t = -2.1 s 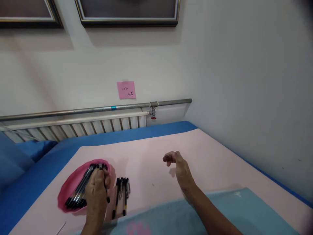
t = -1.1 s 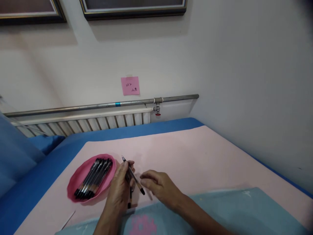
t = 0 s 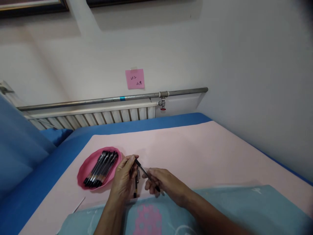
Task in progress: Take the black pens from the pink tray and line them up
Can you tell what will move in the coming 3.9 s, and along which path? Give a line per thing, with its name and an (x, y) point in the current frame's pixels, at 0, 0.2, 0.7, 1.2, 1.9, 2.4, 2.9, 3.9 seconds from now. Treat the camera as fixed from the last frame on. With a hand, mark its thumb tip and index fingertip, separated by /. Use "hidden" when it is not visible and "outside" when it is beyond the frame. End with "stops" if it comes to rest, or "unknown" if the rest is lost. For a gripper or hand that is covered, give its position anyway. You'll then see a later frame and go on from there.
black pen with clear barrel: (148, 175) (148, 173) (148, 171) (149, 175) (149, 168) (152, 176) (141, 178) (138, 180)
thin black ink refill: hidden hidden hidden hidden hidden (122, 161) (123, 163) (147, 176)
left hand: (135, 156)/(137, 156) (134, 157)/(137, 156) (136, 157)/(138, 156) (136, 157)/(138, 156) (132, 158)/(133, 157) (105, 154)/(104, 156) (110, 153)/(110, 156) (130, 159)/(128, 164)
right hand: (149, 172)/(146, 181) (149, 174)/(150, 176) (149, 171)/(150, 175) (149, 169)/(146, 179) (151, 170)/(153, 174) (150, 173)/(151, 176) (142, 174)/(141, 172) (144, 174)/(144, 170)

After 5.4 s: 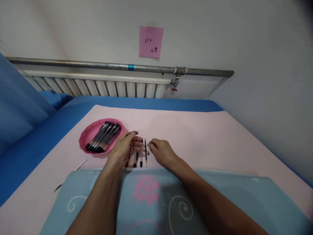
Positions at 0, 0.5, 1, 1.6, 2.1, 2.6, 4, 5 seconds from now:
black pen with clear barrel: hidden hidden hidden hidden hidden hidden (102, 128) (146, 146)
left hand: (137, 133)/(139, 133) (147, 133)/(149, 131) (133, 128)/(136, 129) (130, 127)/(133, 128) (132, 128)/(135, 129) (128, 126)/(132, 128) (108, 130)/(106, 129) (122, 126)/(123, 125)
right hand: (149, 144)/(148, 149) (151, 146)/(147, 144) (153, 146)/(153, 149) (150, 146)/(150, 148) (149, 147)/(149, 148) (148, 147)/(147, 150) (153, 146)/(152, 149) (151, 151)/(149, 156)

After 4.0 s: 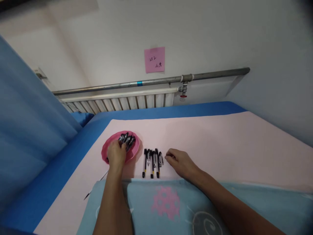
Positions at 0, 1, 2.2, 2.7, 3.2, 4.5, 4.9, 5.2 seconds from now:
black pen with clear barrel: (119, 141) (161, 157) (163, 157) (164, 158) (163, 154) (169, 162) (164, 164) (164, 164)
thin black ink refill: hidden hidden hidden hidden hidden (145, 147) (144, 148) (161, 160)
left hand: (124, 142)/(123, 142) (137, 138)/(137, 137) (149, 142)/(150, 140) (149, 142)/(150, 141) (133, 140)/(132, 138) (131, 137)/(129, 138) (133, 138)/(130, 139) (150, 143)/(147, 144)
right hand: (167, 156)/(167, 160) (165, 162)/(164, 167) (164, 158)/(165, 162) (164, 155)/(162, 161) (166, 156)/(168, 160) (170, 162)/(166, 156) (166, 162)/(165, 161) (165, 155)/(165, 160)

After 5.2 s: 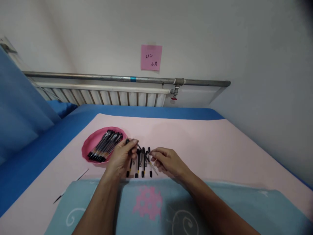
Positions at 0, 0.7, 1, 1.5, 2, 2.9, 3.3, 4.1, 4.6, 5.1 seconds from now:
black pen with clear barrel: hidden hidden hidden hidden hidden hidden hidden hidden (102, 139) (130, 139)
thin black ink refill: (147, 159) (154, 162) (152, 162) stops
left hand: (138, 141)/(135, 142) (146, 144)/(145, 145) (146, 145)/(146, 147) (151, 148)/(153, 151) (146, 145)/(146, 147) (156, 147)/(159, 146) (131, 136)/(133, 136) (98, 138)/(98, 137) (106, 142)/(104, 141) (130, 139)/(129, 136)
right hand: (152, 154)/(151, 159) (155, 159)/(154, 156) (156, 156)/(155, 156) (152, 160)/(148, 158) (158, 164)/(155, 164) (154, 157)/(151, 157) (156, 157)/(156, 157) (159, 156)/(158, 158) (159, 156)/(158, 159) (153, 154)/(149, 155)

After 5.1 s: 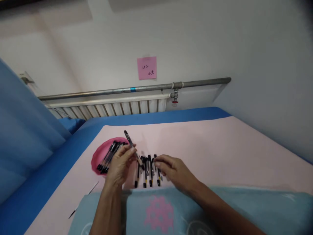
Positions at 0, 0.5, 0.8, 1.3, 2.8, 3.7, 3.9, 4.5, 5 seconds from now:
black pen with clear barrel: (134, 149) (149, 169) (150, 166) (151, 167) (150, 162) (152, 164) (164, 156) (165, 170) (165, 172)
thin black ink refill: hidden hidden hidden hidden hidden (133, 154) (122, 151) (133, 155) (138, 156)
left hand: (134, 149)/(133, 146) (124, 144)/(125, 144) (133, 147)/(137, 147) (139, 149)/(141, 148) (136, 148)/(136, 148) (122, 144)/(120, 147) (109, 145)/(107, 148) (118, 146)/(118, 146) (123, 146)/(122, 147)
right hand: (158, 162)/(154, 164) (156, 176)/(154, 180) (156, 174)/(153, 178) (155, 177)/(157, 175) (155, 166)/(158, 170) (159, 166)/(160, 170) (170, 159)/(170, 164) (166, 171)/(164, 167) (166, 172)/(165, 169)

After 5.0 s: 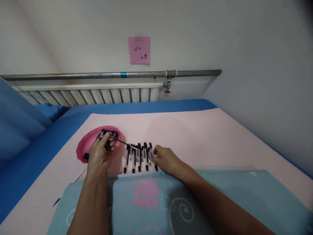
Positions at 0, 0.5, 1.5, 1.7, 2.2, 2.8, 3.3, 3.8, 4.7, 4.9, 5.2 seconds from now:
thin black ink refill: (127, 144) (127, 144) (157, 155) (155, 156) (155, 156) (155, 156) (155, 156) (155, 156) (155, 156) (155, 156) hidden
left hand: (111, 133)/(110, 134) (113, 133)/(112, 134) (140, 141)/(140, 141) (140, 141)/(142, 142) (147, 144)/(149, 144) (143, 141)/(146, 143) (143, 141)/(148, 142) (143, 141)/(147, 143) (143, 141)/(147, 144) (146, 141)/(151, 143) (151, 142)/(156, 141)
right hand: (154, 158)/(154, 155) (157, 158)/(155, 158) (156, 155)/(155, 151) (157, 152)/(156, 153) (150, 153)/(146, 153) (160, 159)/(161, 163) (162, 156)/(161, 160) (162, 160)/(158, 160) (162, 160)/(158, 159) (154, 151)/(153, 153) (153, 153)/(148, 152)

